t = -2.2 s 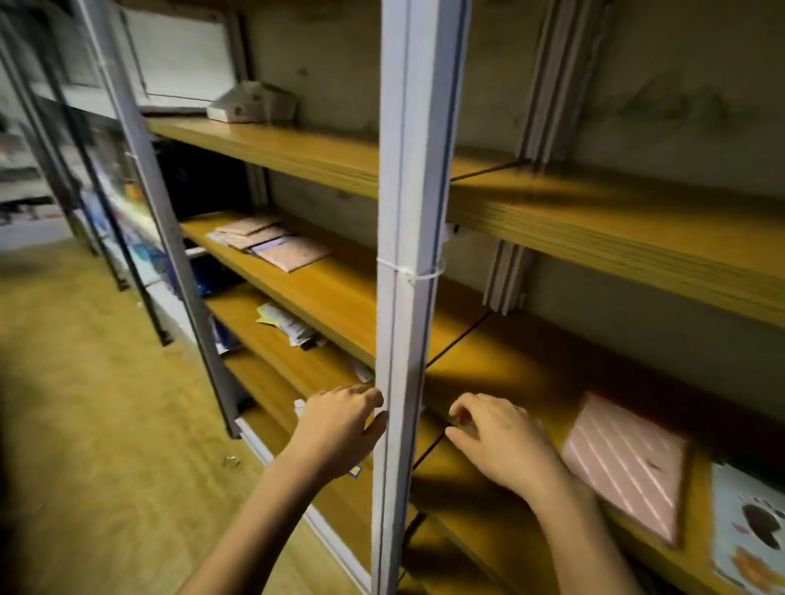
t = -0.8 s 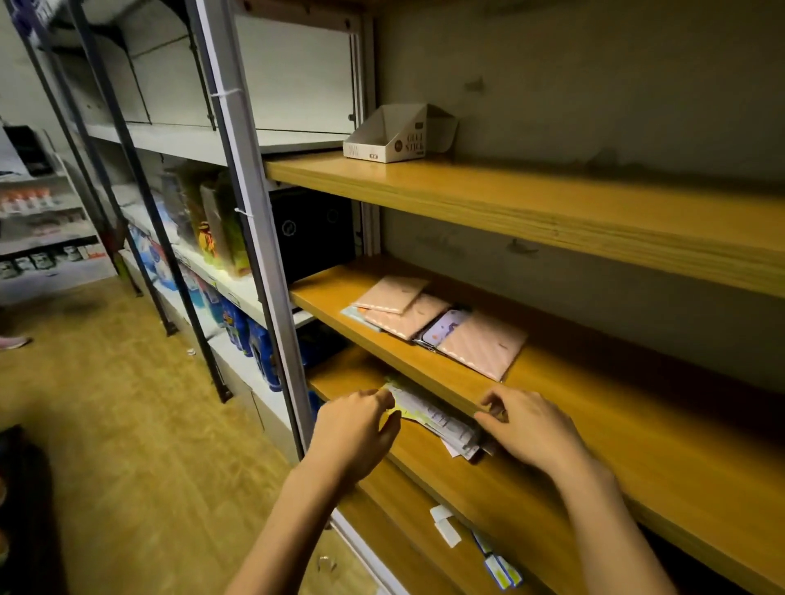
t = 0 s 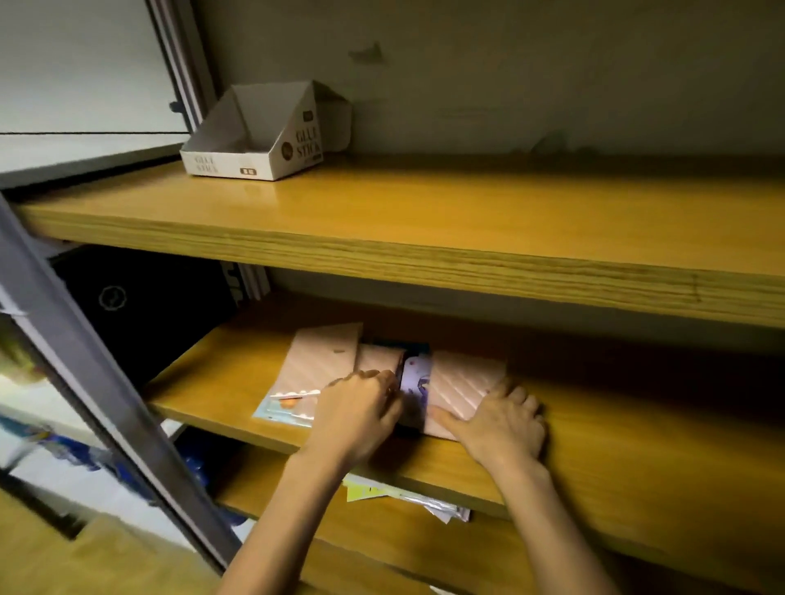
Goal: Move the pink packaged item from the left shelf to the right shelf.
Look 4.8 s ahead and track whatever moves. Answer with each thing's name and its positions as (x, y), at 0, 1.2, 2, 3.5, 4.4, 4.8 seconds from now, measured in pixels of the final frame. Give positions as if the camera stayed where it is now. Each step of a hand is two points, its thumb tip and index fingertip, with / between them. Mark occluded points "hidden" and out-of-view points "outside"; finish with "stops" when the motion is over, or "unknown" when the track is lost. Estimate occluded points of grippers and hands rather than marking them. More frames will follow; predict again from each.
pink quilted packaged notebook: (464, 393) (708, 526) hidden outside hidden hidden
left hand: (406, 383)/(397, 378) (593, 459)/(584, 445) unknown
right hand: (431, 400)/(507, 375) (766, 537)/outside unknown

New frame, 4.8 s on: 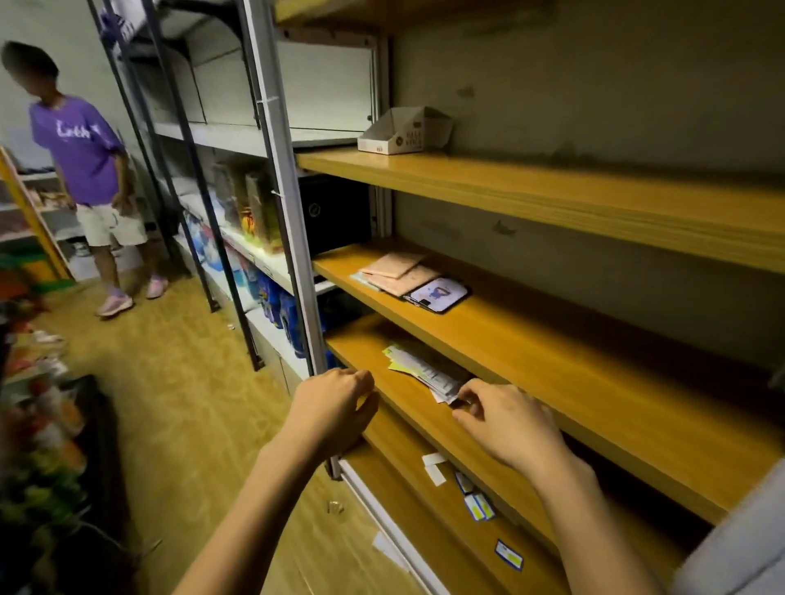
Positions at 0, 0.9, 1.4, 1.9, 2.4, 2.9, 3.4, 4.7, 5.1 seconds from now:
purple cartoon girl packet: (438, 293) (438, 293) (436, 291) (447, 297) (500, 334) outside outside hidden hidden
left hand: (385, 379)/(378, 375) (398, 274)/(397, 273) (409, 260)/(412, 260) (412, 261)/(421, 263) (465, 301)/(479, 304) (615, 483)/(639, 487) outside unknown
right hand: (450, 402)/(454, 383) (435, 287)/(459, 289) (412, 285)/(464, 288) (446, 292)/(466, 298) (502, 333)/(518, 343) outside unknown

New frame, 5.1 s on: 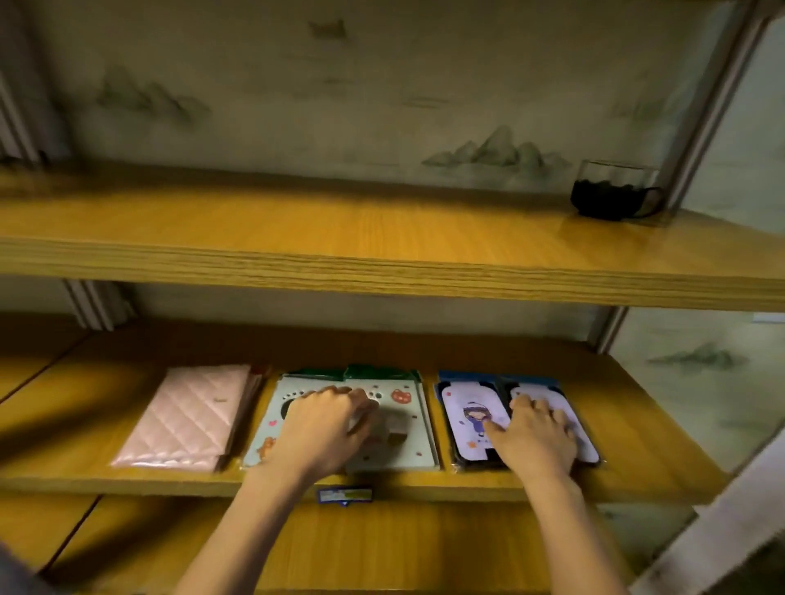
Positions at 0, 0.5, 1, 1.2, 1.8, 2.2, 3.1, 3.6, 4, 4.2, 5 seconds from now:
left hand: (379, 405)/(375, 396) (215, 429)/(211, 419) outside outside outside outside outside outside outside outside outside
right hand: (485, 410)/(520, 387) (292, 414)/(293, 395) outside outside outside outside outside outside outside outside outside

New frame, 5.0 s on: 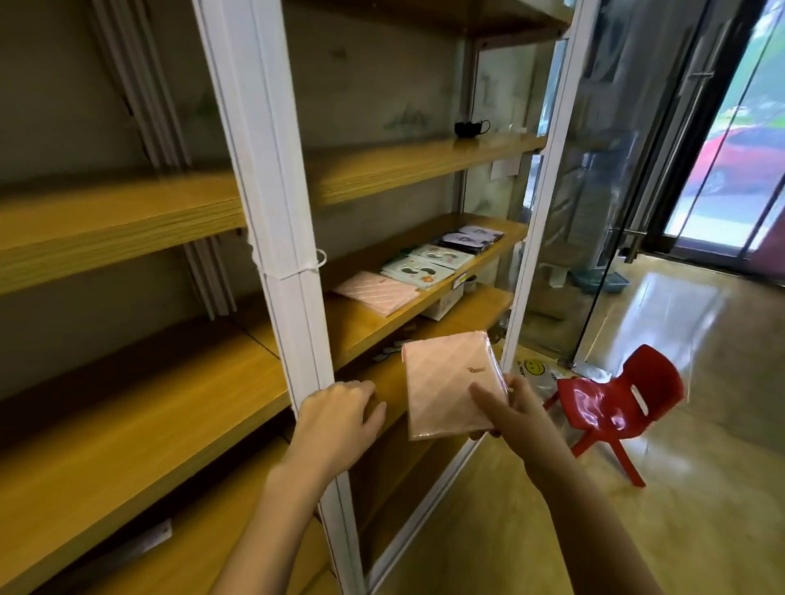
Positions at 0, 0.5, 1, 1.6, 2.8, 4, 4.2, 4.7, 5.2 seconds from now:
pink quilted packaged notebook: (453, 384) (450, 304) (376, 288) (334, 312) hidden hidden hidden hidden (327, 312)
left hand: (393, 393)/(385, 391) (405, 308)/(397, 308) (370, 299)/(359, 300) (363, 299)/(347, 304) outside unknown
right hand: (469, 386)/(478, 373) (465, 299)/(468, 297) (388, 279)/(391, 276) (357, 297)/(349, 291) outside outside outside outside outside

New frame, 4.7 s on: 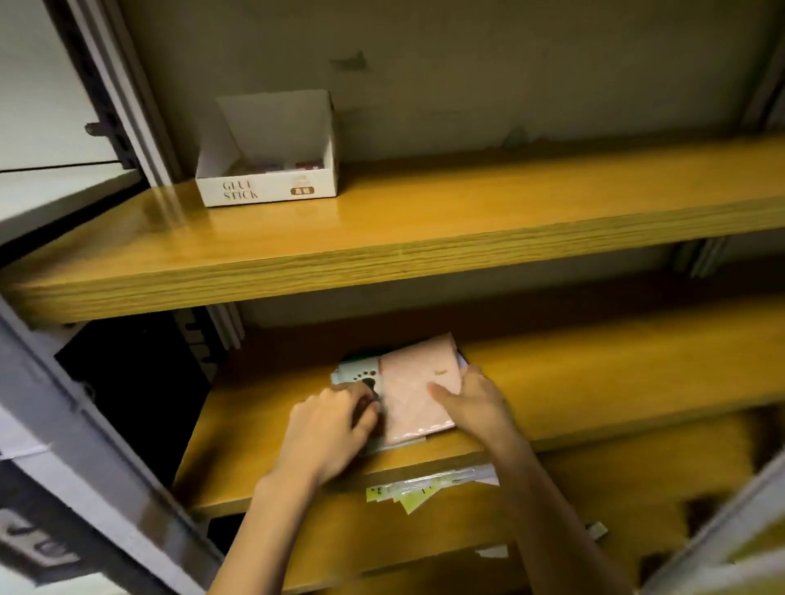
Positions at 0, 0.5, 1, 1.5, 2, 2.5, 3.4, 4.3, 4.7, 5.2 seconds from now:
pink quilted packaged notebook: (420, 389) (670, 423) outside outside outside outside outside stops
left hand: (382, 396)/(378, 387) (579, 408)/(568, 403) outside outside outside outside outside outside (741, 594)/(691, 594) (471, 447)/(444, 450)
right hand: (427, 379)/(458, 368) (704, 424)/(728, 429) outside outside outside outside outside outside (690, 481)/(645, 459) (489, 387)/(481, 364)

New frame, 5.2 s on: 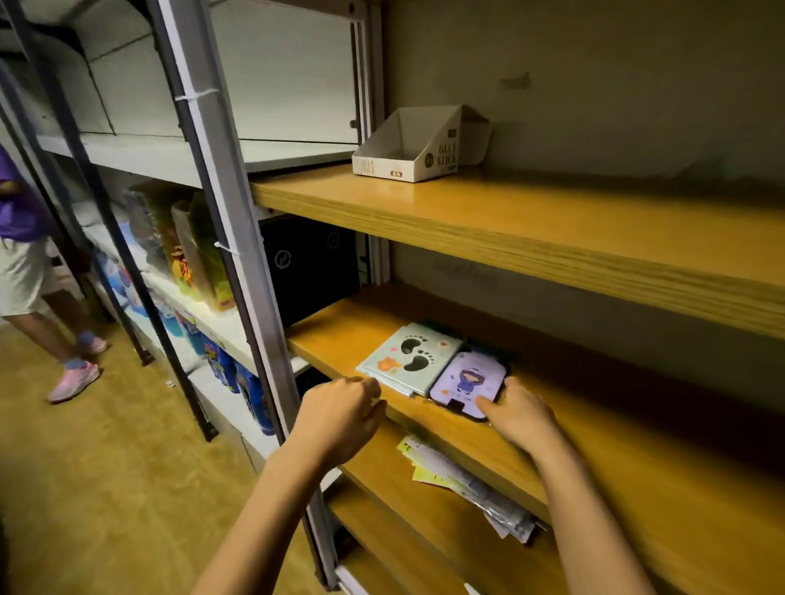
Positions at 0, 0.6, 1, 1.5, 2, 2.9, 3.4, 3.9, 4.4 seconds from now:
purple cartoon girl packet: (469, 382) (463, 380) (495, 396) outside hidden hidden hidden hidden hidden
left hand: (389, 391)/(382, 385) (418, 334)/(420, 332) (441, 348)/(452, 345) (616, 486)/(626, 482) unknown
right hand: (476, 393)/(501, 382) (466, 374)/(506, 373) (509, 395)/(510, 399) outside unknown

